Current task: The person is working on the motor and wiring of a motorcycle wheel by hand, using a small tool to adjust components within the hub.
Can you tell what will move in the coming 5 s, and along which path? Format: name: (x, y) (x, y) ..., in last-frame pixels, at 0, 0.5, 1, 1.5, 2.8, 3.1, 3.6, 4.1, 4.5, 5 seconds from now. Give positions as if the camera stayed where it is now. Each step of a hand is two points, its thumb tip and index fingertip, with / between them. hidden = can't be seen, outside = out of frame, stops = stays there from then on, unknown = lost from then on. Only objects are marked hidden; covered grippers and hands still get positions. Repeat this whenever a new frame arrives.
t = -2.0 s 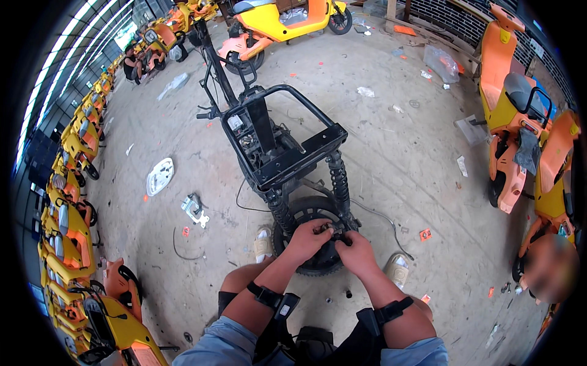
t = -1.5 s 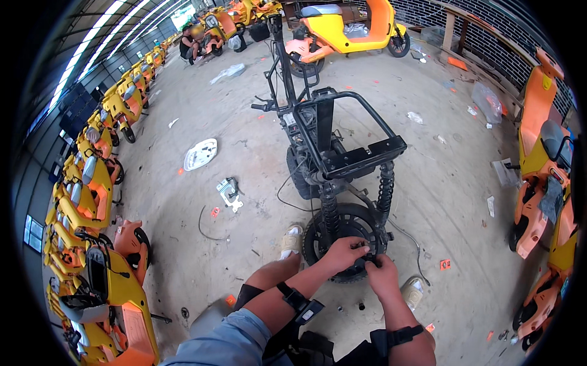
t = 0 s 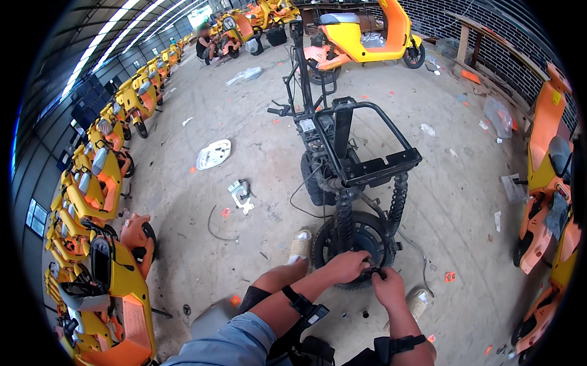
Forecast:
small black hand tool: (380, 273) (389, 255) (385, 264) (383, 276) (392, 253) (387, 265) (384, 277) (382, 273) (385, 264) (391, 251)
small dark metal component: (368, 264) (379, 248) (375, 256) (369, 269) (382, 245) (377, 257) (371, 267) (369, 263) (374, 256) (381, 242)
left hand: (367, 266)/(368, 258) (376, 245)/(374, 243) (374, 254)/(374, 250) (372, 266)/(373, 260) (380, 242)/(380, 236) (375, 256)/(376, 248) (372, 267)/(373, 256) (372, 267)/(372, 259) (376, 260)/(377, 251) (382, 244)/(383, 237)
right hand: (375, 274)/(379, 272) (384, 258)/(388, 256) (381, 266)/(385, 263) (379, 279)/(382, 276) (387, 255)/(390, 252) (382, 267)/(386, 265) (378, 279)/(382, 276) (378, 277)/(379, 276) (381, 267)/(380, 268) (387, 253)/(384, 254)

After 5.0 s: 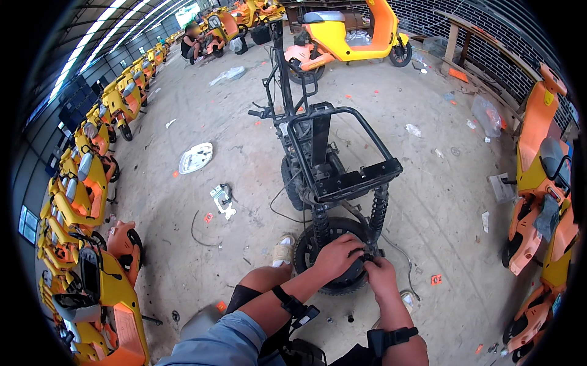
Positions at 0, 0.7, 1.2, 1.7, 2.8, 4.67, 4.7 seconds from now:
small black hand tool: (371, 260) (361, 283) (361, 286) (359, 300) (372, 261) (364, 288) (363, 287)
small dark metal component: (360, 253) (346, 272) (345, 277) (348, 285) (360, 251) (351, 280) (350, 279)
left hand: (362, 254)/(363, 247) (347, 271)/(347, 265) (349, 280)/(348, 272) (352, 284)/(353, 276) (360, 247)/(356, 243) (351, 273)/(351, 270) (352, 273)/(352, 270)
right hand: (367, 262)/(365, 263) (355, 286)/(357, 283) (356, 291)/(357, 289) (359, 291)/(356, 291) (364, 264)/(368, 262) (356, 289)/(356, 288) (357, 288)/(356, 288)

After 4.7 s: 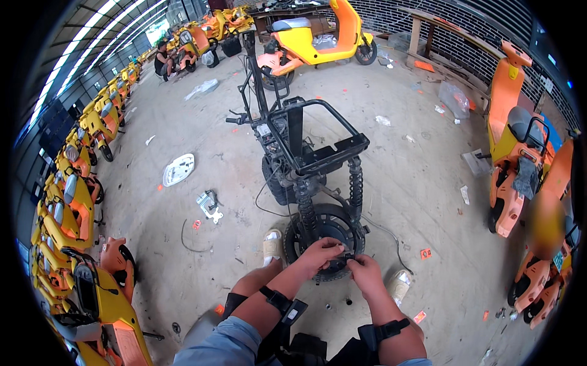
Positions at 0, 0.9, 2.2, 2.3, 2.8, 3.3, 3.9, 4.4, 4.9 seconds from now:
small black hand tool: (355, 260) (357, 232) (343, 250) (342, 248) (343, 233) (344, 242) (345, 259) (359, 256) (365, 243)
small dark metal component: (341, 253) (341, 223) (328, 236) (327, 235) (328, 219) (330, 228) (329, 244) (339, 246) (343, 234)
left hand: (342, 247)/(341, 246) (344, 219)/(343, 219) (322, 228)/(326, 224) (320, 226)/(325, 222) (326, 214)/(327, 211) (325, 219)/(327, 220) (324, 230)/(327, 237) (339, 234)/(341, 240) (341, 229)/(342, 234)
right hand: (349, 261)/(348, 263) (354, 234)/(356, 231) (341, 258)/(346, 255) (341, 255)/(346, 251) (344, 241)/(347, 239) (344, 250)/(347, 250) (344, 266)/(348, 262) (356, 262)/(361, 260) (361, 245)/(367, 249)

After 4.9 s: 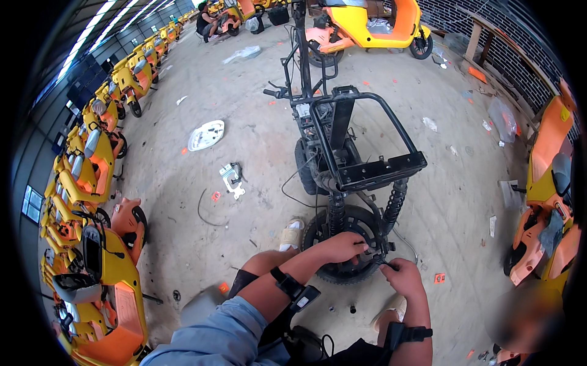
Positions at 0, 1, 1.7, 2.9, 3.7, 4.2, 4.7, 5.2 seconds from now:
small black hand tool: (388, 264) (369, 296) (372, 284) (365, 299) (373, 289) (369, 281) (381, 270) (374, 284)
small dark metal component: (368, 251) (355, 290) (361, 278) (354, 290) (361, 280) (363, 275) (370, 255) (363, 269)
left hand: (368, 246)/(366, 249) (357, 287)/(349, 290) (360, 288)/(352, 279) (351, 308)/(352, 292) (361, 288)/(358, 282) (356, 286)/(361, 276) (370, 262)/(375, 251) (367, 274)/(367, 265)
right hand: (383, 267)/(387, 271) (360, 303)/(368, 300) (370, 293)/(378, 289) (360, 306)/(365, 300) (363, 297)/(371, 293) (368, 289)/(373, 284) (372, 273)/(382, 274) (367, 285)/(378, 287)

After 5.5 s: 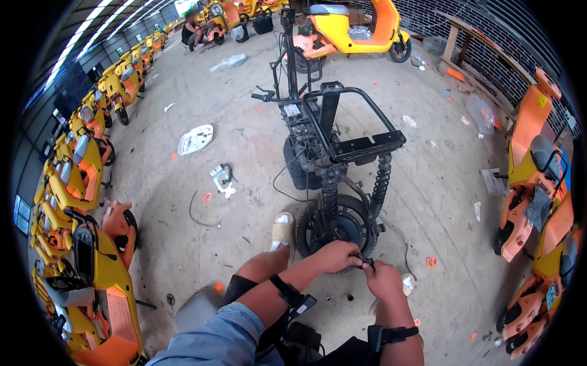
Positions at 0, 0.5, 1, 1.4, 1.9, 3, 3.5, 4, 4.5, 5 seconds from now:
small black hand tool: (370, 264) (373, 255) (377, 238) (371, 246) (367, 256) (381, 232) (378, 240) (371, 257) (370, 257) (374, 247)
small dark metal component: (360, 258) (363, 249) (367, 231) (362, 242) (358, 249) (368, 222) (365, 231) (361, 252) (359, 253) (361, 239)
left hand: (360, 262)/(357, 254) (363, 256)/(358, 251) (368, 238)/(360, 235) (361, 249)/(353, 246) (357, 256)/(352, 252) (370, 229)/(366, 225) (366, 236)/(363, 232) (362, 256)/(358, 251) (360, 258)/(357, 253) (364, 246)/(361, 242)
right hand: (365, 266)/(375, 272) (366, 257)/(375, 262) (371, 238)/(377, 245) (365, 250)/(370, 255) (363, 256)/(367, 263) (374, 234)/(376, 237) (370, 240)/(373, 245) (366, 260)/(370, 263) (365, 260)/(369, 265) (367, 249)/(372, 254)

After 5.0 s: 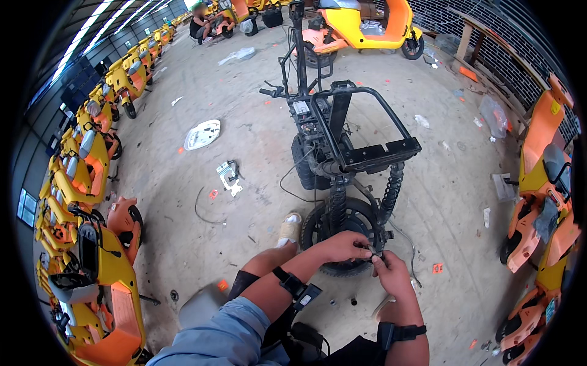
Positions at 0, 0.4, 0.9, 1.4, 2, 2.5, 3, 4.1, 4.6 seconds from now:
small black hand tool: (381, 257) (387, 237) (391, 244) (386, 260) (385, 263) (384, 263) (383, 262) (383, 261) (380, 249)
small dark metal component: (368, 248) (375, 231) (378, 235) (373, 251) (373, 254) (369, 254) (371, 254) (368, 249) (366, 234)
left hand: (370, 256)/(368, 251) (378, 235)/(375, 232) (378, 240)/(377, 236) (377, 258)/(375, 254) (376, 259)/(375, 253) (374, 260)/(372, 255) (374, 259)/(373, 255) (372, 254)/(371, 250) (371, 237)/(370, 232)
right hand: (374, 259)/(378, 264) (382, 240)/(386, 243) (382, 246)/(383, 249) (379, 262)/(380, 266) (377, 266)/(380, 271) (376, 264)/(378, 273) (375, 265)/(380, 274) (375, 261)/(377, 269) (370, 255)/(375, 251)

